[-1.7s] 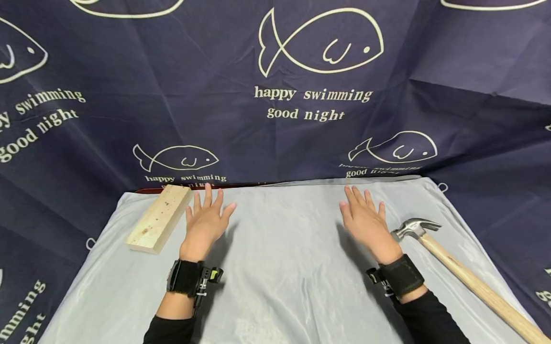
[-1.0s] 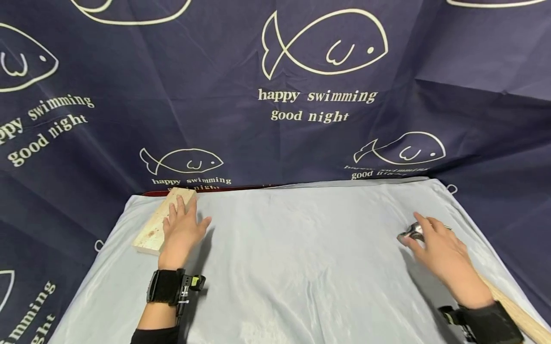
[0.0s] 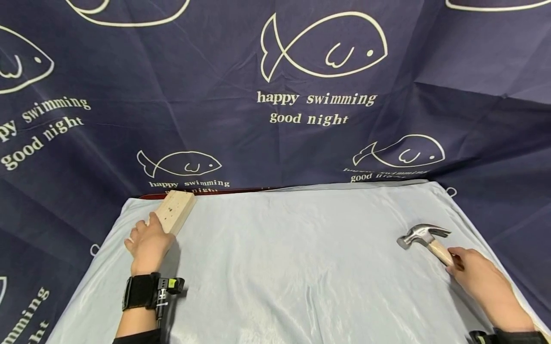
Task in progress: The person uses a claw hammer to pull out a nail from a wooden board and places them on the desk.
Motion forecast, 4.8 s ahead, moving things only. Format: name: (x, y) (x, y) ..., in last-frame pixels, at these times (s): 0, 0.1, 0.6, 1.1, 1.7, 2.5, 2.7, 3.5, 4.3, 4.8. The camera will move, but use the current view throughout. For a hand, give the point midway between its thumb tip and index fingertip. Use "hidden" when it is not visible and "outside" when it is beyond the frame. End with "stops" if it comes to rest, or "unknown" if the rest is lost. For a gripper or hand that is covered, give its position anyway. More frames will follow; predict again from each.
claw hammer with wooden handle: (471, 277) (471, 277) (470, 276) (468, 274) (454, 269) (439, 262) (432, 262) (417, 254) (404, 251) (394, 249)
pale wooden board: (164, 221) (164, 221) (164, 222) (163, 222) (175, 223) (221, 226) (228, 229) (273, 252) (295, 256) (296, 256)
small metal nail: (170, 208) (170, 208) (170, 208) (171, 208) (182, 208) (231, 212) (240, 214) (285, 239) (305, 245) (307, 246)
left hand: (154, 228) (152, 229) (151, 237) (151, 239) (164, 239) (211, 239) (219, 241) (260, 262) (280, 267) (286, 270)
right hand: (451, 263) (451, 262) (447, 262) (445, 259) (431, 251) (410, 243) (404, 243) (388, 236) (374, 232) (365, 232)

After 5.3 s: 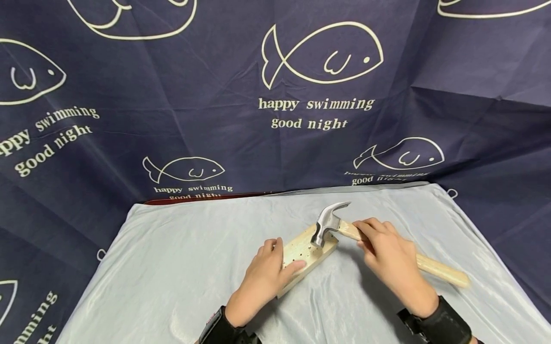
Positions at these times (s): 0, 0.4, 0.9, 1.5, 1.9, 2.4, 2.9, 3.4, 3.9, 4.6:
claw hammer with wooden handle: (383, 247) (376, 246) (369, 249) (362, 253) (360, 252) (359, 251) (358, 247) (356, 246) (352, 242) (343, 228)
left hand: (290, 252) (294, 233) (302, 230) (300, 240) (299, 244) (299, 244) (301, 241) (298, 239) (293, 238) (283, 230)
right hand: (355, 235) (347, 238) (337, 243) (332, 250) (330, 251) (329, 251) (329, 249) (328, 249) (336, 249) (338, 249)

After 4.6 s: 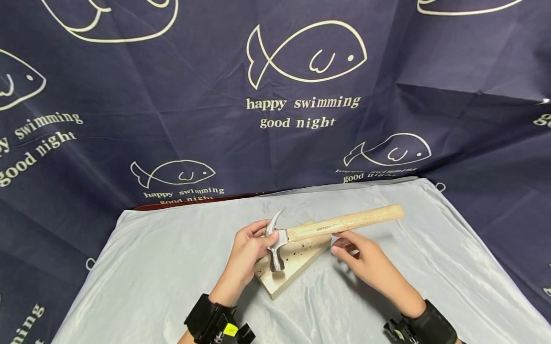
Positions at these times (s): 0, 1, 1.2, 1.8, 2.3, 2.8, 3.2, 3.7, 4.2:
claw hammer with wooden handle: (334, 226) (343, 229) (344, 230) (345, 224) (343, 227) (345, 224) (346, 218) (349, 212) (343, 200)
left hand: (274, 230) (277, 231) (278, 232) (277, 229) (271, 224) (275, 225) (278, 227) (275, 229) (269, 247)
right hand: (330, 246) (341, 228) (343, 226) (342, 220) (338, 224) (338, 221) (338, 214) (340, 208) (333, 199)

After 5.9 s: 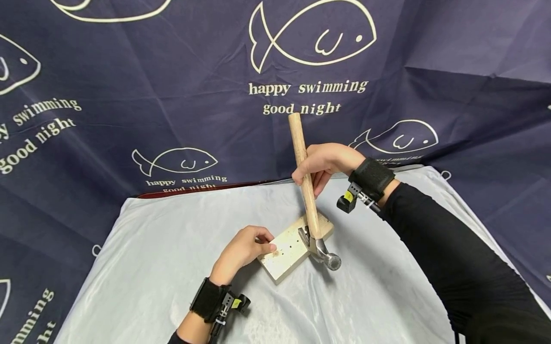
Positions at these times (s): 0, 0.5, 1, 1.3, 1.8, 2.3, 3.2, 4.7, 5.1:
claw hammer with wooden handle: (307, 187) (307, 188) (307, 189) (310, 191) (312, 192) (315, 194) (326, 199) (330, 189) (326, 192)
left hand: (272, 250) (270, 250) (270, 248) (272, 248) (272, 248) (271, 248) (271, 250) (272, 250) (278, 238)
right hand: (298, 183) (298, 185) (297, 185) (301, 186) (303, 189) (306, 193) (316, 199) (318, 193) (313, 195)

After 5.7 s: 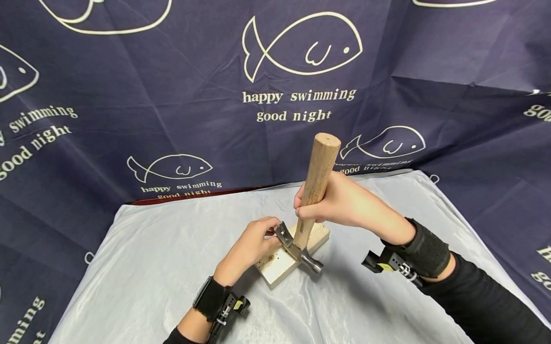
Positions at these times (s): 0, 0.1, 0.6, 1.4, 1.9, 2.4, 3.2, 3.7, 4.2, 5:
claw hammer with wooden handle: (311, 205) (310, 205) (309, 206) (313, 208) (316, 210) (317, 213) (322, 213) (322, 214) (325, 211) (323, 209)
small metal nail: hidden hidden hidden (267, 227) (251, 238) (242, 259) hidden hidden hidden hidden
left hand: (281, 239) (279, 239) (275, 237) (268, 233) (250, 234) (237, 257) (237, 265) (237, 265) (236, 262) (290, 232)
right hand: (299, 210) (299, 210) (298, 212) (302, 212) (305, 215) (305, 216) (310, 216) stops

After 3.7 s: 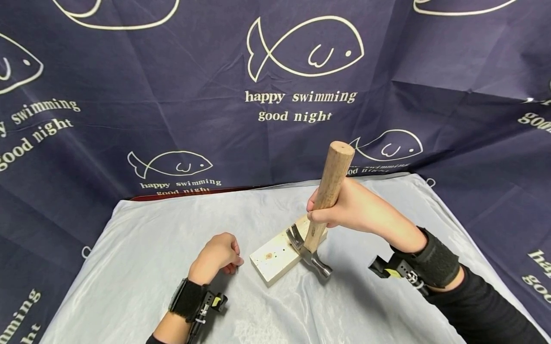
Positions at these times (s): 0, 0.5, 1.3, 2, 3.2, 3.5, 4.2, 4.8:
claw hammer with wooden handle: (321, 212) (324, 209) (322, 208) (315, 205) (305, 200) (306, 197) (300, 195) (289, 190)
left hand: (235, 263) (234, 260) (289, 230) (309, 240) (301, 231) (301, 232) (299, 230) (291, 222)
right hand: (311, 214) (313, 213) (310, 212) (300, 213) (288, 209) (289, 206) (293, 208) (295, 204)

